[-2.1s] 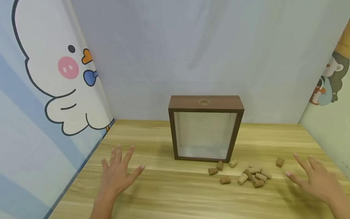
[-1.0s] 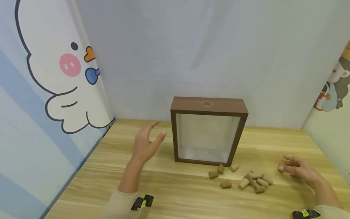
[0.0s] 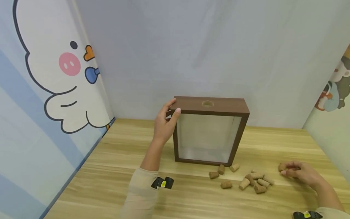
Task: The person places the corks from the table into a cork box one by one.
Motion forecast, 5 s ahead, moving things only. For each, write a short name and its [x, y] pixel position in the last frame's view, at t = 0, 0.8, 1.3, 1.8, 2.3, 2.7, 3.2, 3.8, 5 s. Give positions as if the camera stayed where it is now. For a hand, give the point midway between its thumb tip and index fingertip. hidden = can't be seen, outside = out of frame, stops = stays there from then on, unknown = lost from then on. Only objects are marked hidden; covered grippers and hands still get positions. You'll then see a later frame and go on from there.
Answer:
short brown cork: [282, 167] [276, 161] [267, 148] [264, 125] [243, 97] [223, 91] [209, 98] [188, 145] [188, 145]
right hand: [276, 164] [268, 159] [256, 147] [254, 125] [235, 99] [217, 93] [205, 100] [219, 112] [210, 166]

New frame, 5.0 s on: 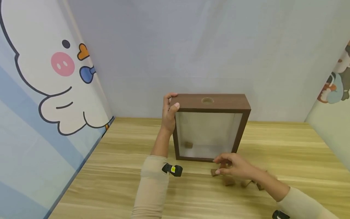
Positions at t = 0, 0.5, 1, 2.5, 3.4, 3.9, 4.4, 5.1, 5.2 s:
short brown cork: [214, 172] [216, 172] [212, 169] [217, 100] [208, 101] [188, 150] stops
right hand: [211, 164] [208, 169] [206, 166] [214, 102] [206, 93] [221, 111] [227, 132] [227, 152] [227, 155]

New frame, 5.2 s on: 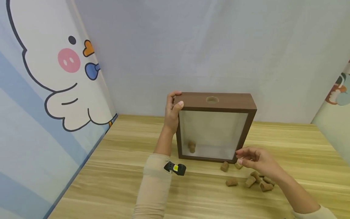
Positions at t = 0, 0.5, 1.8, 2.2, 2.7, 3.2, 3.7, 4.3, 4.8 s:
short brown cork: [224, 167] [224, 167] [225, 167] [229, 159] [229, 140] [233, 117] [224, 93] [209, 95] [196, 151]
right hand: [233, 155] [225, 162] [222, 164] [227, 156] [226, 138] [228, 117] [220, 93] [208, 94] [213, 99]

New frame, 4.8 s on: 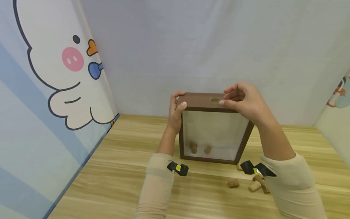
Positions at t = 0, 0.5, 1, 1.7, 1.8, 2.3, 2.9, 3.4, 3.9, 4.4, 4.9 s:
pale tan cork: [240, 167] [240, 167] [240, 167] [240, 167] [240, 167] [240, 167] [243, 167] [246, 167] [249, 162] [244, 145] [234, 129]
right hand: [218, 99] [231, 125] [243, 142] [244, 152] [243, 153] [239, 159] [237, 163] [241, 163] [244, 158] [239, 142] [229, 126]

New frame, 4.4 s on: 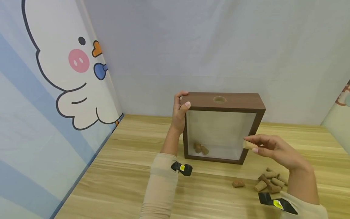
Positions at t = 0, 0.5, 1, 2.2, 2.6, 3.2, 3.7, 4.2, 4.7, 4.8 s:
pale tan cork: [249, 145] [238, 129] [230, 103] [231, 150] stops
short brown cork: [238, 183] [238, 183] [238, 183] [238, 183] [238, 183] [238, 183] [238, 183] [238, 185] [235, 163] [235, 159]
right hand: [243, 142] [233, 126] [226, 104] [239, 114] [240, 136] [234, 160] [232, 175] [234, 179] [231, 160] [231, 157]

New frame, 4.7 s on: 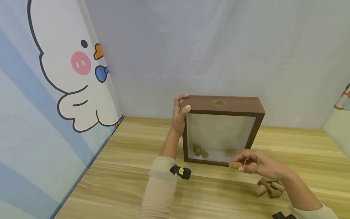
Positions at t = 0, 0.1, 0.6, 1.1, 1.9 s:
short brown cork: [235, 165] [235, 161] [237, 132] [231, 97] [216, 106]
right hand: [231, 162] [231, 159] [231, 132] [221, 99] [214, 100]

